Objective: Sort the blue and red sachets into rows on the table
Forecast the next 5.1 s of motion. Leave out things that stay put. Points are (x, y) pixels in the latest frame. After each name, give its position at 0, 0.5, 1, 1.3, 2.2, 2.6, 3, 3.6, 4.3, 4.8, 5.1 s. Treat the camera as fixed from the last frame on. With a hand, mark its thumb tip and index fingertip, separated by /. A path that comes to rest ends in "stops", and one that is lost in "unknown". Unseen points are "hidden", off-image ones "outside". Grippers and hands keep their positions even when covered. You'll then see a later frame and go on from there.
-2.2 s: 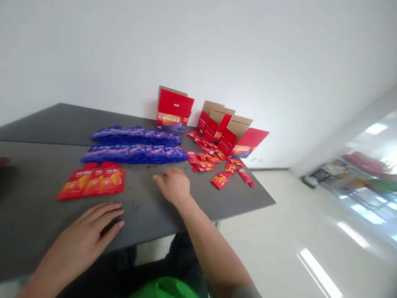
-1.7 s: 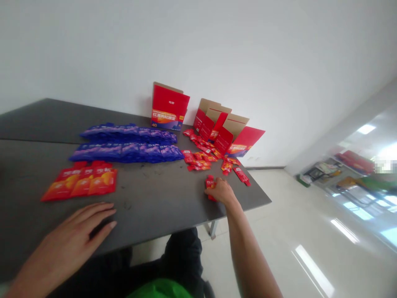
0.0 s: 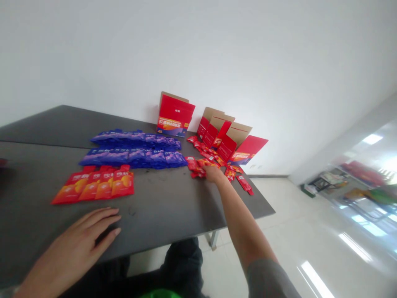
red sachet: (201, 171) (201, 173) (131, 176) (131, 181) stops
red sachet: hidden hidden (198, 176) (198, 176) (195, 178) (162, 175) (140, 179) stops
red sachet: hidden hidden hidden (190, 164) (190, 164) (190, 164) (190, 164) (190, 160) (210, 177) (156, 182) (152, 182)
right hand: (206, 174)/(201, 167) (203, 177)/(201, 175) (138, 186)/(135, 183) (126, 197)/(129, 188) (201, 185)/(199, 180) (169, 181)/(167, 181) (131, 196)/(135, 188) (181, 164)/(188, 163) (212, 167)/(211, 168) (161, 164)/(161, 165) (152, 185)/(157, 176)

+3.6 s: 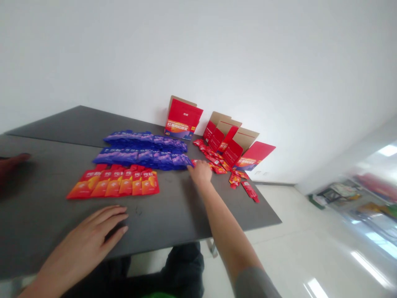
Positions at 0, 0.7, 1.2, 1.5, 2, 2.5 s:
red sachet: (195, 164) (215, 182) (162, 184) stops
right hand: (187, 168)/(194, 167) (218, 172)/(216, 172) (167, 166)/(167, 167) (159, 187)/(163, 178) (162, 195)/(165, 189) (197, 169)/(202, 167)

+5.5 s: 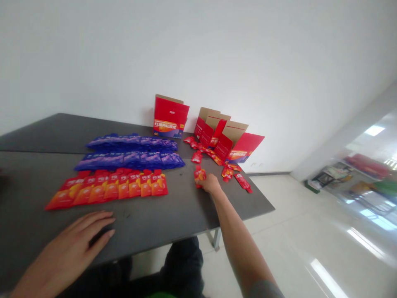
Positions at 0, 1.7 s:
red sachet: (200, 177) (169, 185)
right hand: (197, 183)/(204, 183) (195, 161)/(197, 162)

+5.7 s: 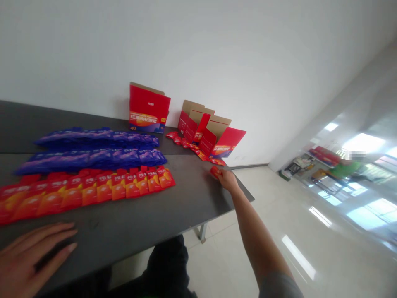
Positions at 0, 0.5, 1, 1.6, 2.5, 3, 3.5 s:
red sachet: (216, 172) (200, 181) (189, 177) (50, 187) (52, 195) stops
red sachet: hidden hidden hidden hidden (190, 148) (195, 161) (200, 175)
right hand: (220, 176)/(219, 176) (202, 174)/(204, 171) (187, 176)/(190, 180) (65, 179)/(68, 191) (185, 151)/(187, 154) unknown

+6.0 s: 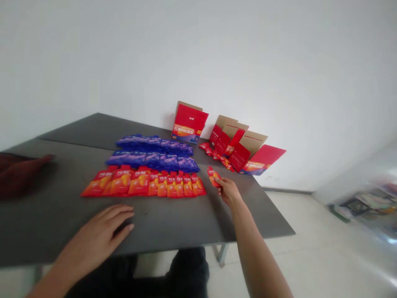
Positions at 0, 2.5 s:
red sachet: (215, 178) (158, 183)
right hand: (212, 178)/(215, 181) (222, 181)/(229, 179)

